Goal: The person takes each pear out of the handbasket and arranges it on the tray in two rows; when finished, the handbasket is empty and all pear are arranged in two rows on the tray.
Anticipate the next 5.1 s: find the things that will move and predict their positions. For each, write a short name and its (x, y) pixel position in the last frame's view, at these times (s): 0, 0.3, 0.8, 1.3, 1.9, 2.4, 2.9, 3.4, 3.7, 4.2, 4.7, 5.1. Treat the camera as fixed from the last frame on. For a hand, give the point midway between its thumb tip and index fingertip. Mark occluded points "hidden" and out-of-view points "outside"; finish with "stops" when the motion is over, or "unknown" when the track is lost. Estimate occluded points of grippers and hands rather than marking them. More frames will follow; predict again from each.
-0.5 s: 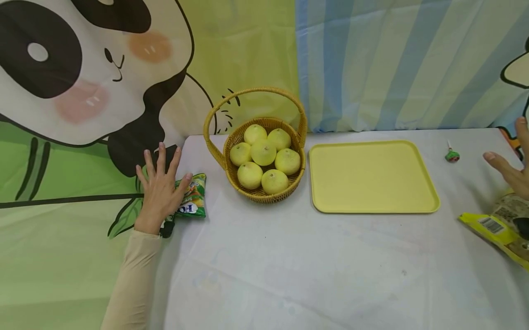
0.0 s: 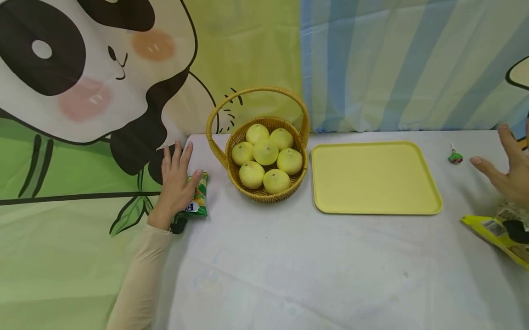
yellow-green pear: (265, 152) (265, 152) (265, 152) (265, 152) (266, 152) (265, 153) (267, 150) (288, 153) (308, 150) (332, 148) stops
left hand: (193, 157) (207, 146) (224, 150) (228, 153) (229, 158) stops
right hand: (496, 138) (435, 143) (322, 156) (271, 143) (258, 150) (257, 153) (257, 148) (281, 150) (302, 146) (325, 143) stops

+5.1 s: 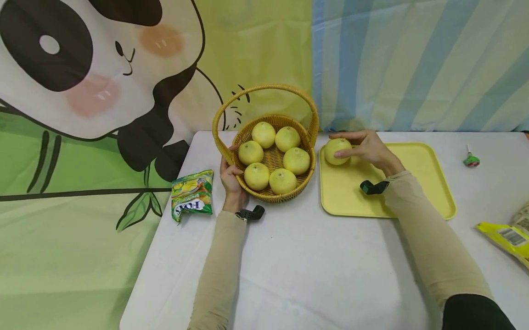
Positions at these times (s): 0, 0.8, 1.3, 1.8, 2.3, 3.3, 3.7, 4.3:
right hand: (332, 145) (332, 144) (328, 138) (294, 149) (257, 157) (248, 177) (250, 181) (249, 176)

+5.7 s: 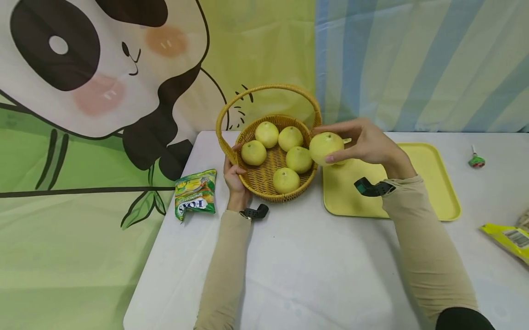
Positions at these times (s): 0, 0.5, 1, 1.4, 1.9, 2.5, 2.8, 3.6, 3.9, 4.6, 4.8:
yellow-green pear: (326, 148) (363, 146) (372, 150) (371, 152) (370, 150) stops
yellow-green pear: (286, 181) (286, 181) (286, 181) (286, 181) (286, 181) (286, 181) (286, 181) (286, 181) (286, 181) (283, 180) (274, 183)
right hand: (321, 145) (358, 141) (370, 145) (369, 145) (367, 146) (367, 146) (368, 144) (324, 145) (290, 155) (273, 178) (271, 179)

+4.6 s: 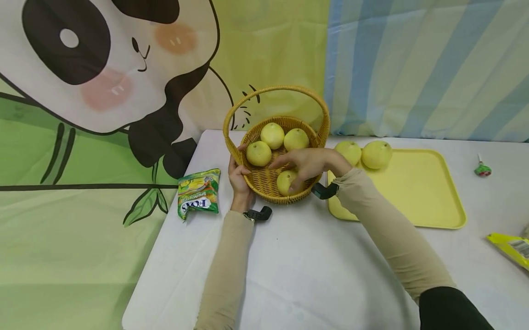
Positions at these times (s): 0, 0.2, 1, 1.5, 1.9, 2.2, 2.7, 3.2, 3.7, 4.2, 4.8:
yellow-green pear: (288, 182) (279, 185) (278, 185) (279, 174) (302, 164) (342, 155) (396, 146) (412, 152) (408, 156) stops
right hand: (278, 179) (277, 181) (265, 188) (265, 173) (294, 160) (338, 149) (395, 138) (412, 144) (407, 149) (404, 149) (363, 144)

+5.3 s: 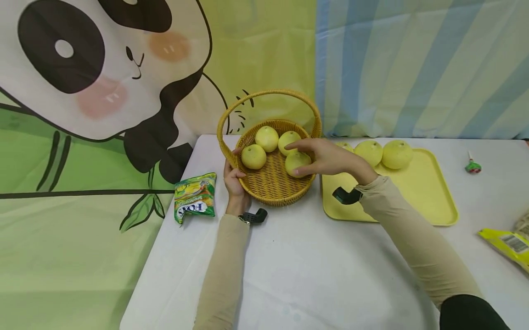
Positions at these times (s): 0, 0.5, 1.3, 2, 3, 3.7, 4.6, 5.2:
yellow-green pear: (298, 164) (296, 166) (289, 171) (299, 170) (415, 155) (431, 156) (421, 157) (421, 157)
right hand: (288, 160) (286, 165) (279, 174) (288, 171) (405, 150) (421, 149) (421, 138) (372, 140)

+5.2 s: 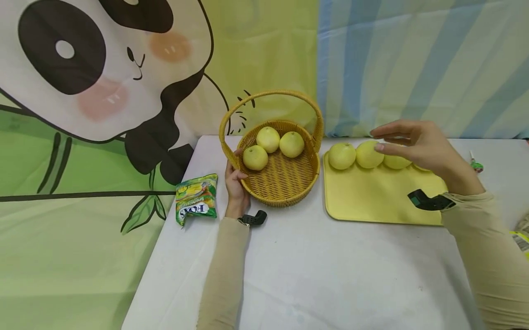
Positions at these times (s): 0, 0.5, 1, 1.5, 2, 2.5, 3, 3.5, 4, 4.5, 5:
yellow-green pear: (255, 158) (255, 158) (255, 158) (255, 159) (256, 164) (267, 167) (289, 168) (327, 169) (343, 177) (342, 182) (340, 183)
right hand: (375, 141) (295, 158) (259, 144) (246, 149) (247, 166) (257, 169) (277, 168) (318, 167) (333, 175) (334, 179) (330, 180)

